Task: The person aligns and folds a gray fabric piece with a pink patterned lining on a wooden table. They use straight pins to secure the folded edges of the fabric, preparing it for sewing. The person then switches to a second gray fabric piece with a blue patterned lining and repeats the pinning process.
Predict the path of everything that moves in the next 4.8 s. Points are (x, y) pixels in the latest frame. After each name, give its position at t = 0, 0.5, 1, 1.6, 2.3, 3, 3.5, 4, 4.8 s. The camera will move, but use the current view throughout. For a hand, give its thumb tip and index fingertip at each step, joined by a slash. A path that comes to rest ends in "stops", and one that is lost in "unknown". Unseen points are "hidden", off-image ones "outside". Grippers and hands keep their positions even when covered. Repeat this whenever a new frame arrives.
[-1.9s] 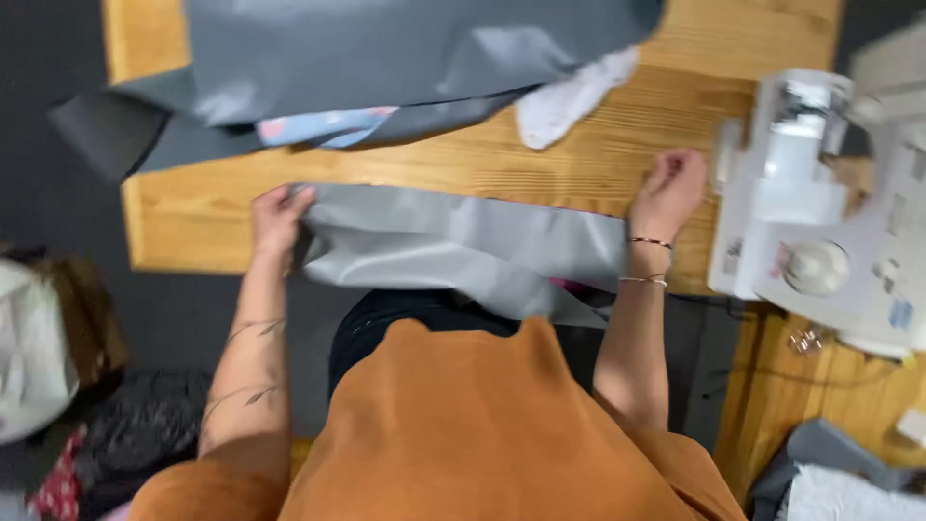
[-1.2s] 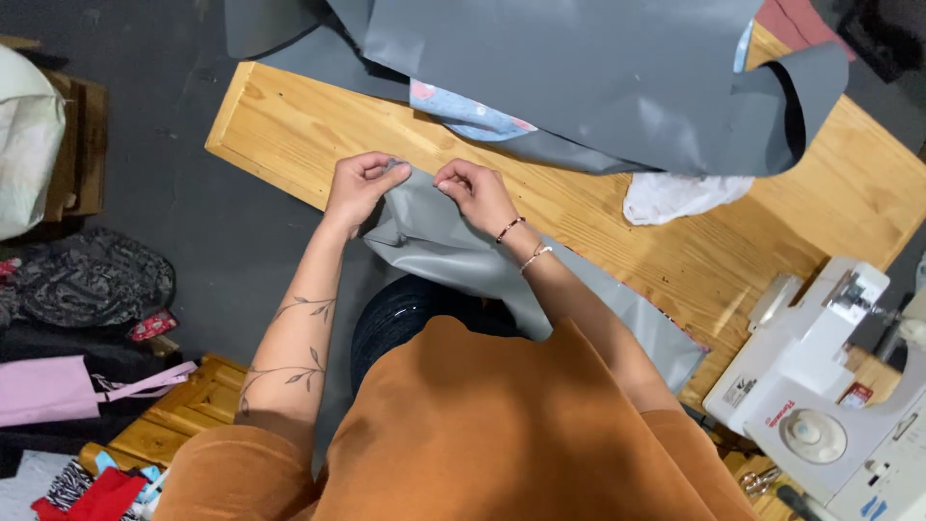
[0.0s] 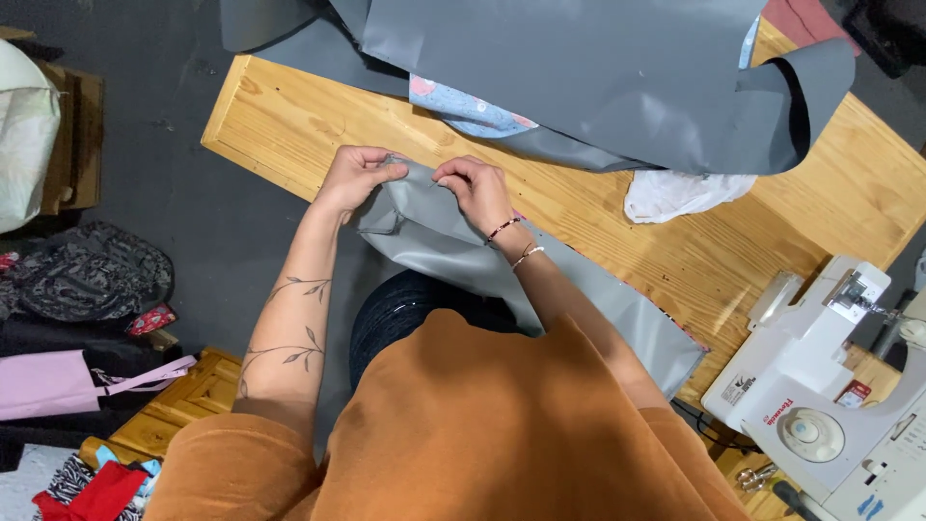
left hand: (413, 170)/(408, 157) (415, 163)/(413, 152) (412, 168)/(408, 153) (407, 164)/(404, 153) (403, 166)/(401, 154) (400, 166)/(402, 156) (390, 153)/(396, 151) (394, 156)/(395, 153) (385, 154)/(376, 136)
right hand: (437, 179)/(433, 177) (439, 182)/(434, 178) (435, 190)/(432, 189) (421, 168)/(420, 162) (419, 172)/(420, 170) (411, 175)/(413, 169) (413, 175)/(410, 172) (403, 173)/(423, 162) (418, 173)/(418, 166)

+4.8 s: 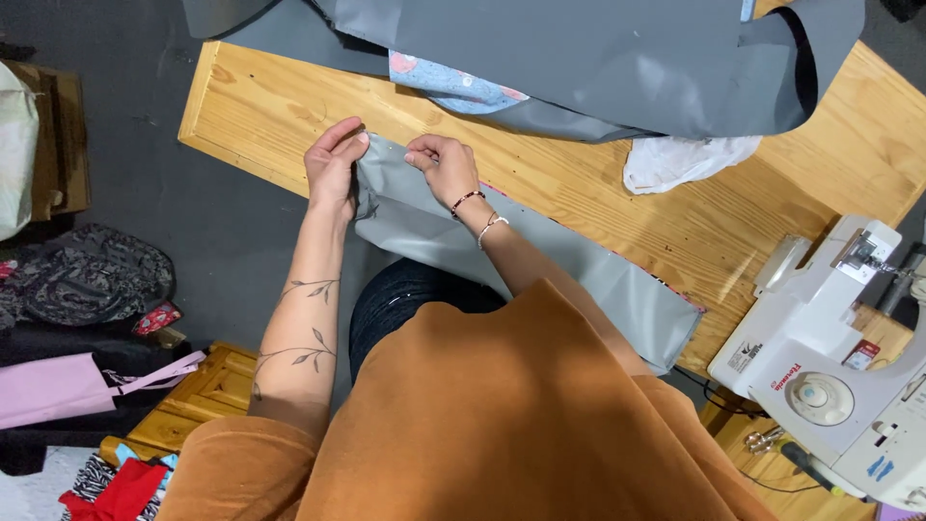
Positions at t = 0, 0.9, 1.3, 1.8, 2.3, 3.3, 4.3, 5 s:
left hand: (370, 139)/(359, 120) (392, 145)/(384, 128) (398, 152)/(398, 138) (391, 149)/(388, 132) (387, 146)/(383, 128) (394, 144)/(384, 131) (393, 146)/(384, 134) (375, 131)/(366, 139)
right hand: (406, 157)/(405, 148) (527, 201)/(533, 188) (524, 215)/(528, 203) (531, 220)/(525, 207) (605, 248)/(611, 236) (611, 264)/(611, 250) (637, 275)/(632, 266) (648, 242)/(653, 230)

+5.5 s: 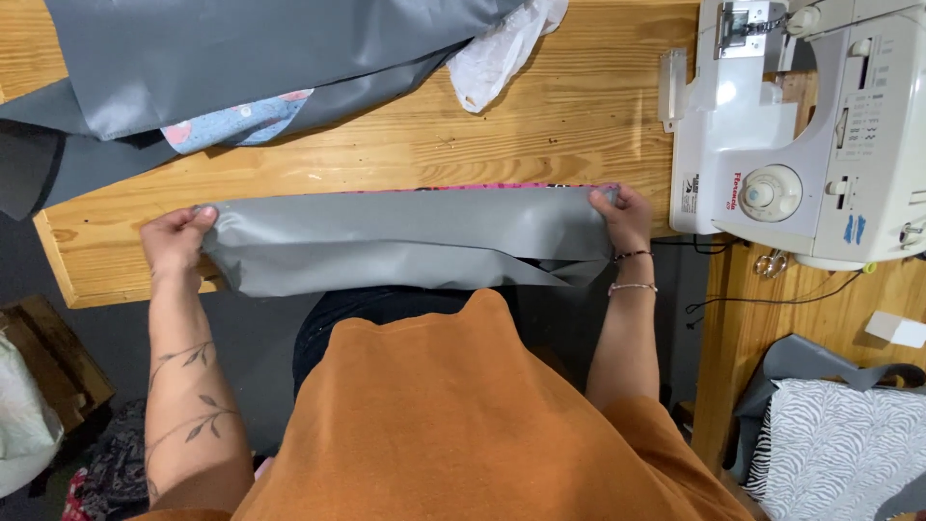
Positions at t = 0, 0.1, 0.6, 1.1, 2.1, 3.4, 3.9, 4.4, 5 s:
gray fabric piece with pink patterned lining: (411, 237) (402, 244) (399, 233) (392, 233) (391, 236) (396, 241) stops
left hand: (215, 207)/(205, 210) (192, 217)/(177, 218) (201, 201)/(190, 228) (211, 205)/(179, 194) (311, 277)/(240, 194) (255, 263)/(275, 259) (278, 245)/(264, 256) (305, 189)/(246, 205) (335, 204)/(261, 212)
right hand: (592, 193)/(597, 198) (599, 197)/(607, 211) (566, 175)/(576, 180) (577, 179)/(583, 175) (479, 272)/(523, 167) (516, 242)/(499, 225) (516, 243)/(500, 227) (521, 245)/(503, 230) (514, 256)/(505, 229)

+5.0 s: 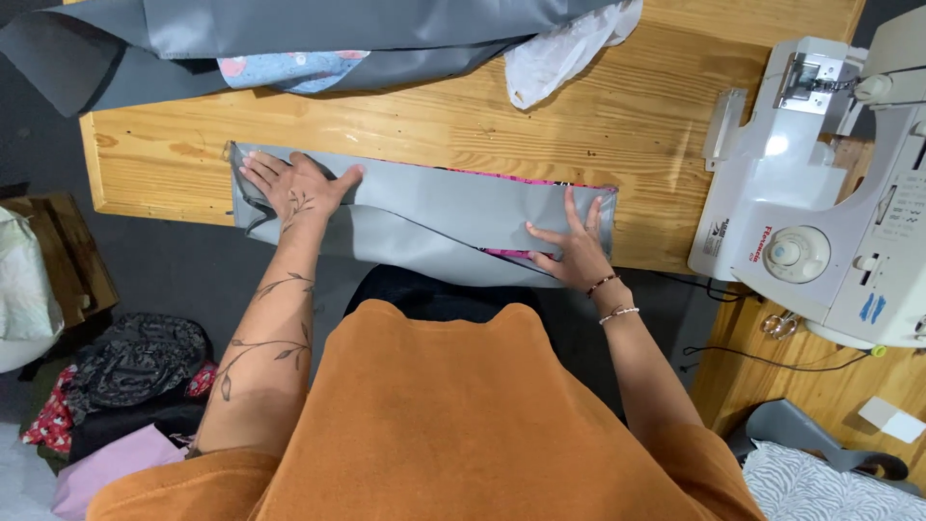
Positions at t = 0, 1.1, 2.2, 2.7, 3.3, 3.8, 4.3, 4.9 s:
left hand: (368, 169)/(295, 160) (371, 175)/(294, 162) (365, 175)/(294, 163) (353, 185)/(347, 169) (348, 191)/(353, 169) (350, 200)/(357, 171) (397, 201)/(372, 162) (404, 201)/(377, 163)
right hand: (529, 258)/(525, 230) (417, 155)/(420, 150) (374, 172)/(375, 172) (375, 168)/(376, 170) (366, 166)/(369, 168) (359, 168)/(369, 153) (505, 213)/(509, 200) (548, 207)/(605, 194)

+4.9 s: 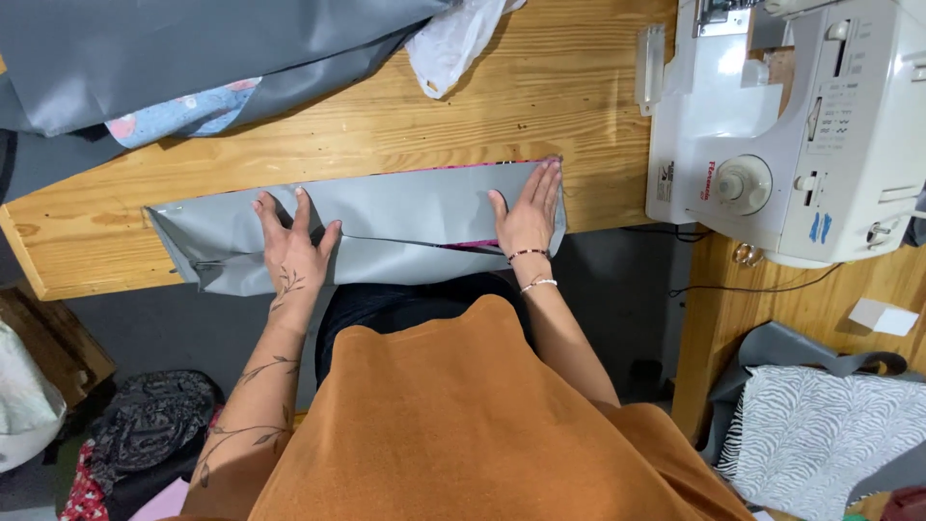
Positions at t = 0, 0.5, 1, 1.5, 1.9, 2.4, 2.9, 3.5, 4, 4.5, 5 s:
left hand: (340, 222)/(301, 190) (343, 228)/(301, 194) (343, 229)/(299, 194) (344, 236)/(301, 194) (342, 239)/(300, 192) (338, 241)/(299, 193) (341, 235)/(302, 193) (448, 177)/(438, 164) (434, 192)/(445, 176) (430, 199)/(431, 192) (430, 200)/(447, 174)
right hand: (490, 192)/(544, 165) (471, 184)/(547, 162) (450, 176)/(547, 162) (446, 173)/(548, 160) (460, 168)/(547, 158) (449, 172)/(547, 158) (443, 172)/(547, 157) (447, 171)/(546, 156) (474, 168)/(525, 142) (420, 138)/(431, 128) (462, 173)/(463, 167)

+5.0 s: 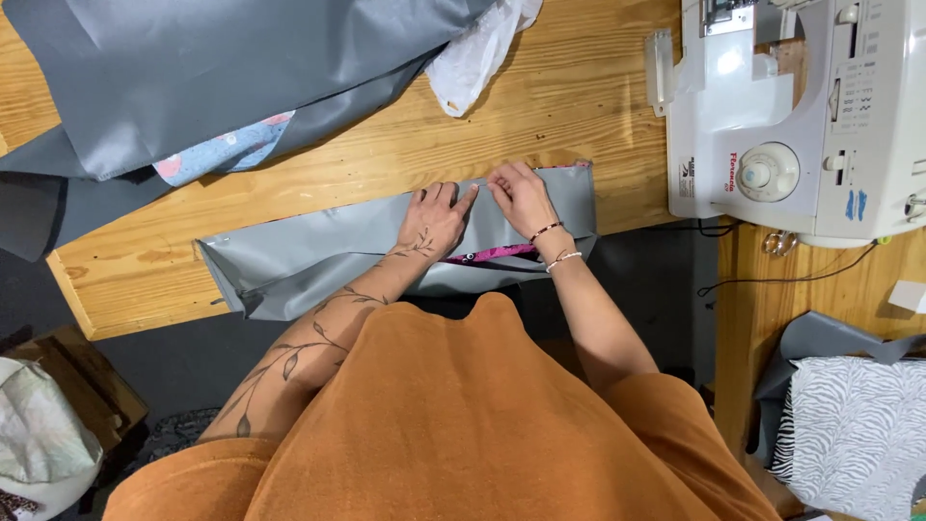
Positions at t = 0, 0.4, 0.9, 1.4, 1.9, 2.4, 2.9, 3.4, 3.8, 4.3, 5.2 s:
gray fabric piece with pink patterned lining: (398, 240) (398, 242) (398, 242) (394, 243) (396, 243) (396, 247) (395, 244) (395, 246) (404, 241) (419, 249) (460, 249)
left hand: (458, 216)/(474, 190) (458, 217)/(474, 190) (456, 218)/(473, 188) (452, 221)/(463, 193) (455, 217)/(464, 193) (454, 218)/(463, 192) (451, 223)/(464, 195) (450, 226)/(462, 196) (483, 195)/(482, 170) (532, 215)/(529, 212) (584, 209)/(601, 200)
right hand: (488, 187)/(489, 181) (489, 187)/(488, 181) (490, 187)/(488, 182) (485, 182)/(485, 180) (486, 183)/(486, 183) (477, 186)/(477, 184) (476, 184)/(476, 182) (481, 183)/(477, 166) (567, 173)/(582, 151) (597, 192)/(599, 186) (601, 213)/(610, 189)

